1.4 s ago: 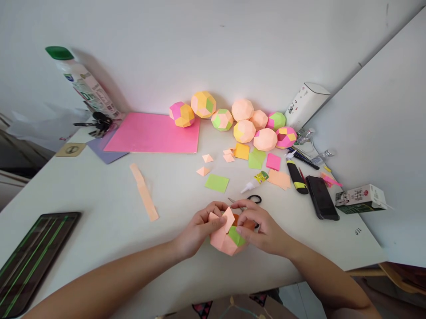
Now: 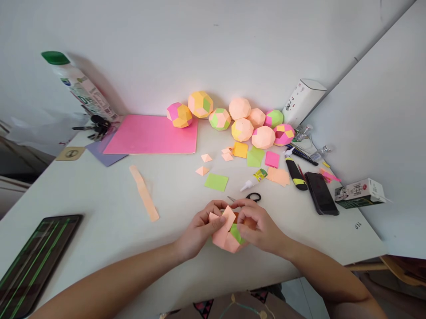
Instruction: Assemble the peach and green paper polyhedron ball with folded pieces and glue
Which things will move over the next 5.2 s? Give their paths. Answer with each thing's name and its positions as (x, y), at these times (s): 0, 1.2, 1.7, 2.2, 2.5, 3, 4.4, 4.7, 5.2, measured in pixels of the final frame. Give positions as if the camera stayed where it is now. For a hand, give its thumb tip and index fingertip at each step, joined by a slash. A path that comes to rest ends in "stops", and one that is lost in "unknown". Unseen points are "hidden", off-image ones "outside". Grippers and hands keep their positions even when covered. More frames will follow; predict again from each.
unfinished peach and green paper ball: (229, 229) (229, 230) (230, 230) (230, 230) (230, 228) (230, 230) (233, 236) (234, 237) (235, 239)
left hand: (228, 214)/(230, 211) (228, 216)/(219, 227) (227, 215)/(223, 228) (227, 215)/(229, 219) (226, 213)/(228, 219) (227, 215)/(222, 224) (229, 223)/(220, 235) (232, 226)/(229, 236) (234, 234)/(228, 243)
right hand: (239, 228)/(243, 230) (238, 229)/(243, 231) (237, 227)/(240, 229) (238, 228)/(239, 225) (238, 226)/(234, 226) (237, 226)/(234, 228) (238, 242)/(243, 238) (237, 248)/(244, 244) (237, 250)/(245, 246)

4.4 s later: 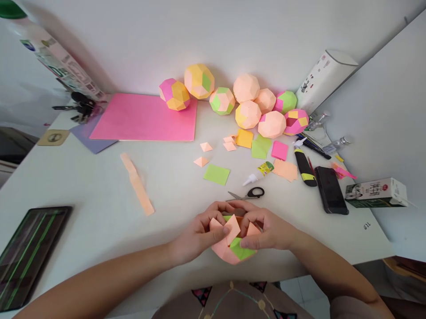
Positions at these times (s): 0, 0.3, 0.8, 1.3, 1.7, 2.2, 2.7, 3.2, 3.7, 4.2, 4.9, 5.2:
unfinished peach and green paper ball: (234, 239) (235, 240) (236, 243) (236, 246) (237, 251) (236, 260) (233, 219) stops
left hand: (230, 226)/(219, 237) (233, 231)/(229, 240) (236, 238)/(228, 248) (237, 242)/(230, 248) (240, 251)/(235, 254) (241, 263)/(234, 269) (228, 220)/(231, 233) (232, 221)/(229, 236) (233, 221)/(228, 238) (233, 226)/(231, 234) (234, 229)/(238, 230) (238, 241)/(240, 233)
right hand: (240, 247)/(245, 242) (237, 251)/(246, 248) (238, 255)/(247, 250) (245, 263)/(247, 253) (244, 264)/(249, 254) (243, 271)/(251, 259) (238, 225)/(239, 189) (235, 229)/(232, 193) (233, 232)/(231, 195) (234, 238)/(231, 195) (233, 238)/(231, 195) (237, 228)/(232, 195)

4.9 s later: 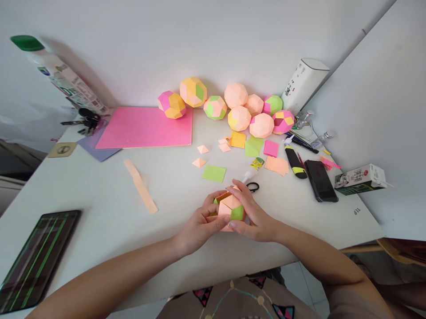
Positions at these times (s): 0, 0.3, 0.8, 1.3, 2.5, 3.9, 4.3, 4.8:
unfinished peach and green paper ball: (230, 211) (230, 211) (230, 214) (237, 207) (230, 219) stops
left hand: (230, 215)/(234, 217) (234, 224)/(237, 220) (229, 212)/(232, 223) (230, 219)/(225, 222) (235, 249)/(235, 200) (233, 237)/(239, 202) stops
right hand: (231, 226)/(227, 189) (234, 217)/(228, 188) (233, 214)/(227, 190) (245, 193)/(236, 183) (238, 220)/(240, 223) (231, 225)/(233, 229) (231, 228)/(230, 227) (231, 227)/(230, 228)

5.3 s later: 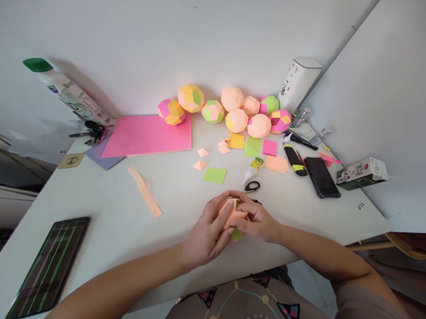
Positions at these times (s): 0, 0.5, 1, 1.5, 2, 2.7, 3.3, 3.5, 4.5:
unfinished peach and green paper ball: (233, 219) (234, 209) (231, 210) (230, 211) (231, 211) (230, 212) (229, 214) (228, 214) (232, 211)
left hand: (229, 226)/(236, 201) (222, 220)/(230, 217) (222, 221)/(232, 224) (221, 223)/(229, 228) (222, 223)/(231, 223) (222, 227)/(232, 230) (220, 226)/(228, 233) (220, 226)/(227, 233) (233, 225)/(228, 205)
right hand: (232, 222)/(230, 224) (234, 218)/(238, 223) (232, 220)/(233, 226) (230, 222)/(231, 228) (232, 221)/(233, 227) (231, 223)/(229, 229) (229, 224)/(230, 230) (228, 224)/(228, 230) (237, 210)/(233, 222)

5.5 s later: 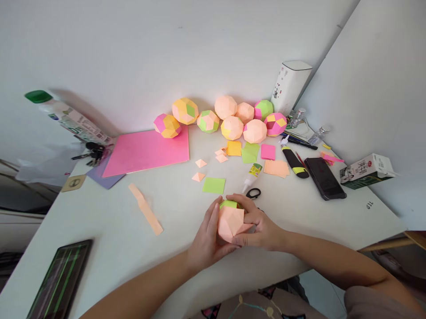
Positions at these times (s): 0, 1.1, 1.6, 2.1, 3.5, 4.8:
unfinished peach and green paper ball: (233, 222) (231, 218) (227, 210) (227, 211) (238, 222) (226, 228)
left hand: (239, 244)/(220, 204) (229, 234)/(219, 198) (212, 211)/(216, 192) (212, 208)/(216, 192) (234, 245)/(229, 205) (221, 229)/(225, 234)
right hand: (231, 243)/(239, 241) (242, 211)/(236, 228) (240, 222)/(231, 206) (241, 218)/(236, 203) (248, 201)/(239, 207) (244, 216)/(235, 215)

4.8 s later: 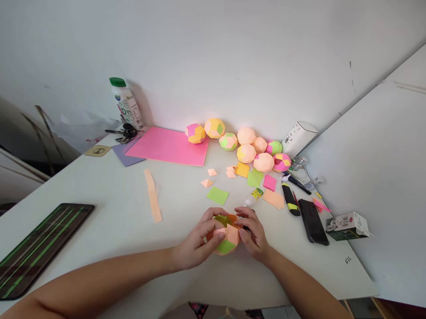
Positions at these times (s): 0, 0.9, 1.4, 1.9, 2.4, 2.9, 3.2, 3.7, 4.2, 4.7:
unfinished peach and green paper ball: (225, 234) (221, 243) (220, 239) stops
small glue bottle with yellow-green label: (254, 197) (253, 194) (263, 181) (240, 200) (237, 201) (236, 197) (238, 197) (241, 203) stops
left hand: (223, 232)/(222, 239) (219, 222)/(213, 229) (218, 219)/(210, 228) (220, 218)/(219, 227) (220, 219)/(218, 228) (218, 220)/(218, 224) (218, 219)/(217, 224) (218, 219)/(211, 227) stops
right hand: (242, 229)/(234, 225) (255, 197)/(247, 190) (262, 185)/(265, 174) (235, 205)/(240, 194) (230, 207)/(237, 198) (234, 197)/(238, 193) (235, 196)/(238, 192) (244, 210)/(236, 203) (246, 215)/(231, 212) (243, 213)/(231, 213)

